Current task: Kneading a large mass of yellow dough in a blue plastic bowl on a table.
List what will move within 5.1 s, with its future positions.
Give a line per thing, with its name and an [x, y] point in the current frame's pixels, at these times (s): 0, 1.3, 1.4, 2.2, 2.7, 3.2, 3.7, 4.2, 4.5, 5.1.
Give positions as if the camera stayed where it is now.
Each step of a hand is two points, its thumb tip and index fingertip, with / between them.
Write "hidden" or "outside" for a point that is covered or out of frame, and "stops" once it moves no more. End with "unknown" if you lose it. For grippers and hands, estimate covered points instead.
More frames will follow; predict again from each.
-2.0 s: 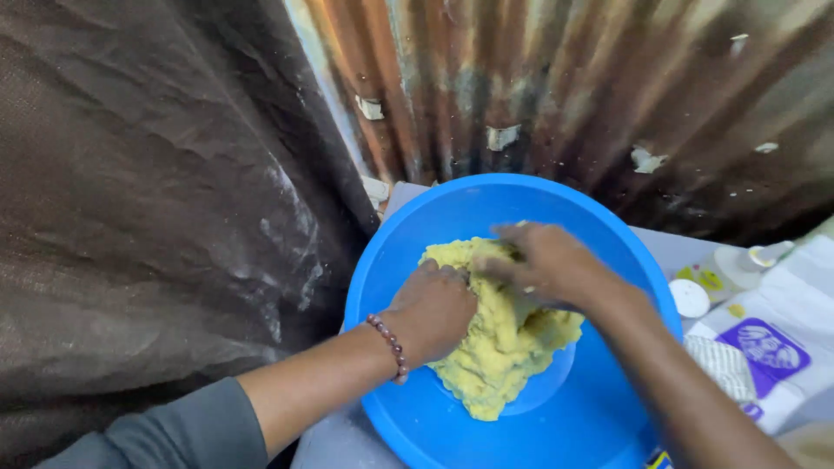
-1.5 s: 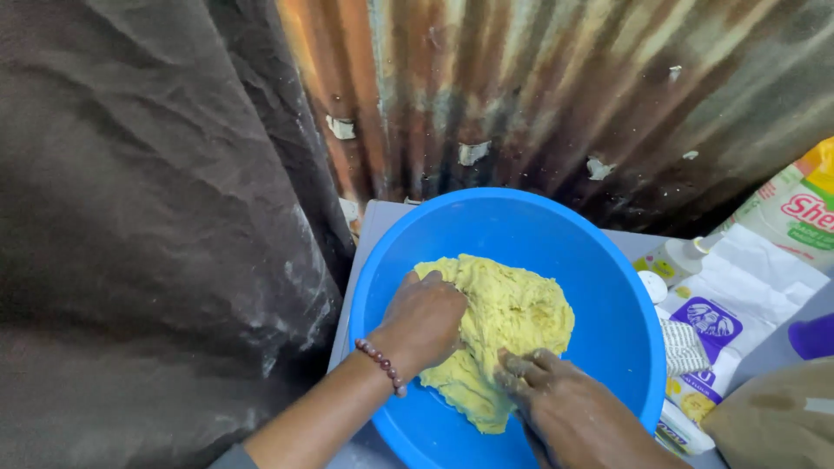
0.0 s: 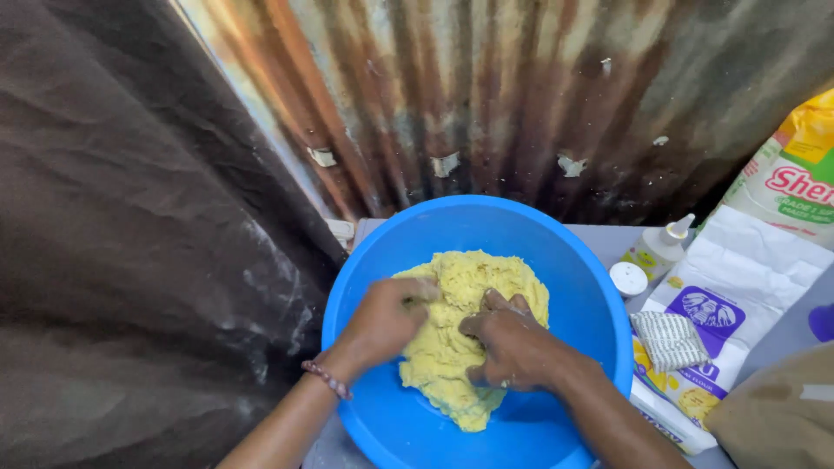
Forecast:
yellow dough: [469, 332] [464, 373] [464, 373] [464, 373] [464, 373] [476, 363] [450, 374] [451, 368] [460, 372] [474, 373]
blue plastic bowl: [477, 341] [477, 341] [477, 341] [477, 341] [477, 341] [477, 341] [438, 366] [464, 363] stops
left hand: [419, 303]/[436, 289] [420, 317]/[426, 296] [419, 314]/[424, 296] [396, 301]/[430, 296] [403, 309]/[418, 311] [414, 291]/[404, 272] [452, 274]/[449, 251] [375, 311]/[355, 319] [346, 318]/[354, 301] [376, 368]/[392, 362]
right hand: [468, 375]/[473, 348] [480, 320]/[478, 305] [468, 328]/[466, 311] [495, 302]/[489, 306] [480, 320]/[468, 320] [479, 305]/[491, 276] [479, 298]/[509, 325] [388, 296]/[416, 305] [393, 347]/[397, 325] [434, 332]/[447, 314]

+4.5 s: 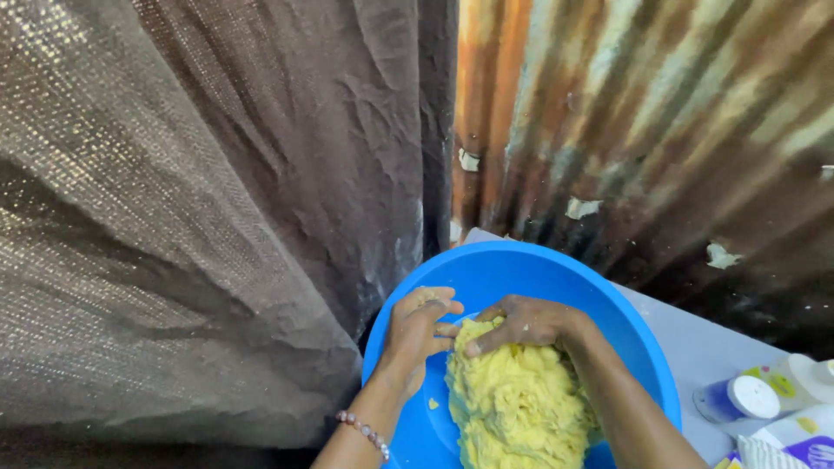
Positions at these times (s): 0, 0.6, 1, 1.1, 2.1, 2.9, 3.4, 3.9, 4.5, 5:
yellow dough: [519, 397] [539, 403] [553, 387] [553, 387] [530, 394] [543, 390] [529, 384] [523, 383] [512, 373] [541, 382]
left hand: [443, 303]/[448, 292] [448, 359]/[461, 360] [457, 374]/[466, 377] [460, 369]/[475, 365] [507, 373]/[493, 295] [514, 363]/[503, 304] [517, 354]/[511, 302] [521, 466]/outside [508, 434]/[508, 436] [509, 438]/[501, 441]
right hand: [469, 347]/[472, 329] [517, 349]/[534, 338] [567, 315]/[582, 311] [568, 313]/[586, 310] [522, 340]/[525, 320] outside/[542, 460] [524, 432]/[549, 420] [527, 415]/[543, 409] [542, 418]/[541, 409] [582, 325]/[573, 324]

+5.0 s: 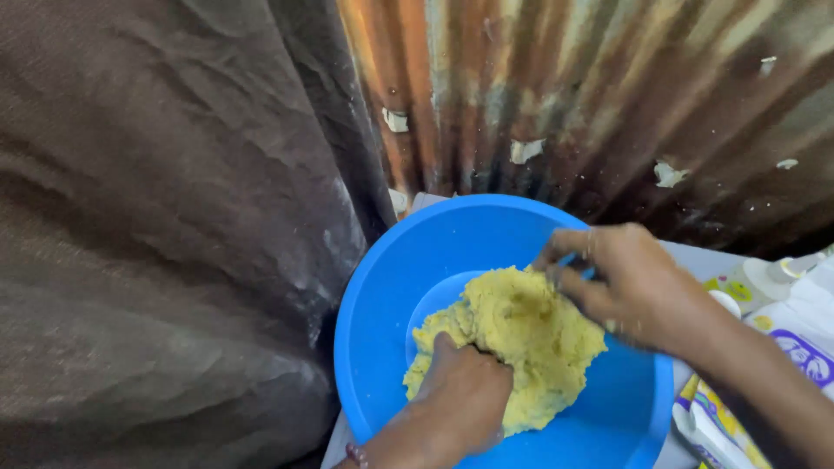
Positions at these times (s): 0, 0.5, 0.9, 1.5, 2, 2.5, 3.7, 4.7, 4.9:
yellow dough: [511, 343] [501, 343] [514, 359] [488, 343] [499, 340] [486, 347] [525, 341] [513, 366] [509, 367]
left hand: [489, 409]/[481, 416] [485, 389]/[464, 375] [469, 359]/[468, 365] [473, 375]/[475, 308] [476, 327]/[439, 279] [465, 319]/[414, 291] [473, 267]/[477, 274] [441, 312]/[445, 259] [436, 318]/[454, 275]
right hand: [540, 282]/[531, 281] [513, 292]/[550, 327] [554, 458]/[530, 399] [492, 381]/[542, 380] [476, 340]/[510, 357] [499, 343]/[528, 358] [530, 269]/[522, 253] [537, 463]/[512, 408] [520, 456]/[513, 432]

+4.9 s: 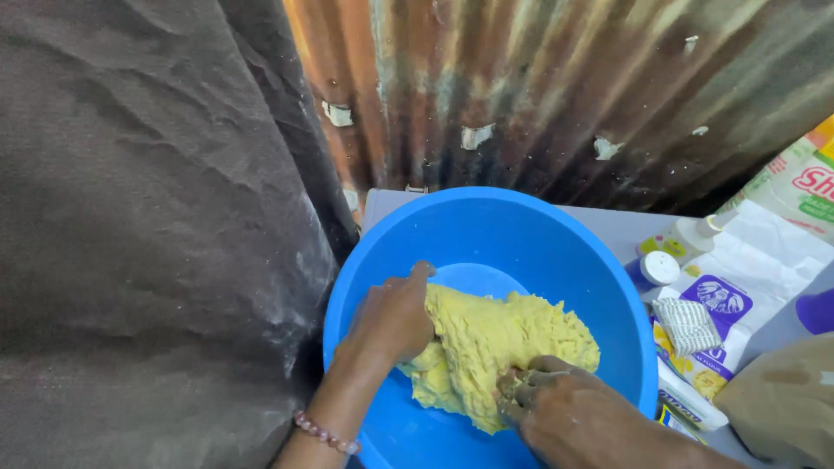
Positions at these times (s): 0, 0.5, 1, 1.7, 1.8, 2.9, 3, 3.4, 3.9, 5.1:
yellow dough: [493, 352] [493, 336] [487, 320] [474, 317] [470, 321] [484, 295] [490, 295] [489, 295] [487, 293] [500, 293]
left hand: [416, 317]/[426, 270] [463, 328]/[451, 273] [494, 349]/[437, 309] [528, 411]/[498, 362] [505, 403]/[489, 369] [466, 343]/[473, 354] [463, 344]/[468, 357] [490, 361]/[472, 305] [468, 326]/[424, 283] [508, 342]/[507, 349]
right hand: [513, 433]/[502, 412] [486, 400]/[512, 404] [490, 332]/[507, 311] [488, 299]/[501, 301] [491, 297]/[504, 291] [525, 315]/[517, 317] [548, 340]/[519, 328] [514, 347]/[534, 346] [487, 313]/[511, 316] [488, 286]/[506, 287]

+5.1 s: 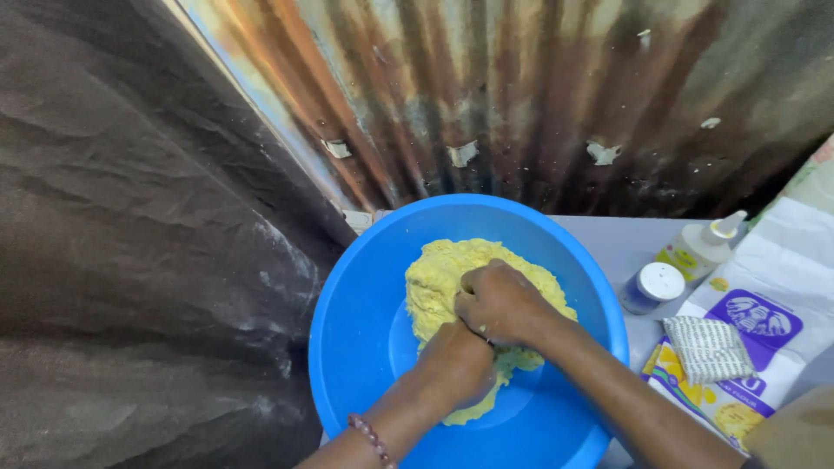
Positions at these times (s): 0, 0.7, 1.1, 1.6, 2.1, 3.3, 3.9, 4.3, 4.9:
yellow dough: [476, 313] [459, 364] [474, 373] [481, 375] [485, 387] [467, 391] [488, 382] [475, 399] [475, 398]
blue plastic bowl: [468, 347] [461, 387] [479, 398] [498, 407] [486, 399] stops
left hand: [483, 362]/[482, 370] [418, 336]/[411, 256] [455, 361]/[418, 293] [465, 363]/[442, 302] [451, 366]/[450, 321] [441, 335]/[435, 285] [440, 348]/[451, 277] [469, 381]/[472, 307] outside/[506, 439]
right hand: [463, 306]/[480, 307] [487, 326]/[488, 297] [492, 279]/[497, 269] [523, 265]/[532, 312] [540, 260]/[511, 313] [469, 382]/[463, 360] outside/[509, 440] [483, 465]/[519, 440] [535, 395]/[534, 368]

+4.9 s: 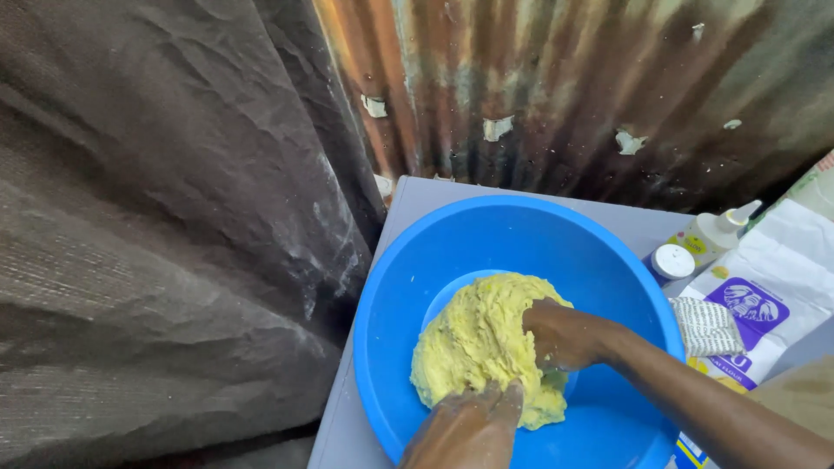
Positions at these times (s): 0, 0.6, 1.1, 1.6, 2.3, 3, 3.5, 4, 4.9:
yellow dough: [490, 347] [491, 332] [482, 336] [502, 342] [496, 314] [488, 315] [488, 317] [497, 322] [498, 281]
left hand: [526, 435]/[520, 380] [488, 409]/[483, 405] [468, 366]/[467, 384] [460, 371]/[460, 390] [492, 372]/[480, 335] [477, 287]/[435, 238] [477, 301]/[435, 248] [499, 303]/[481, 250] [466, 293]/[473, 214]
right hand: [540, 354]/[545, 326] [521, 367]/[529, 355] [448, 281]/[467, 275] [545, 460]/[526, 381] [532, 365]/[537, 353] [533, 298]/[498, 290] [534, 250]/[543, 265] [475, 233]/[487, 259] [505, 231]/[514, 208]

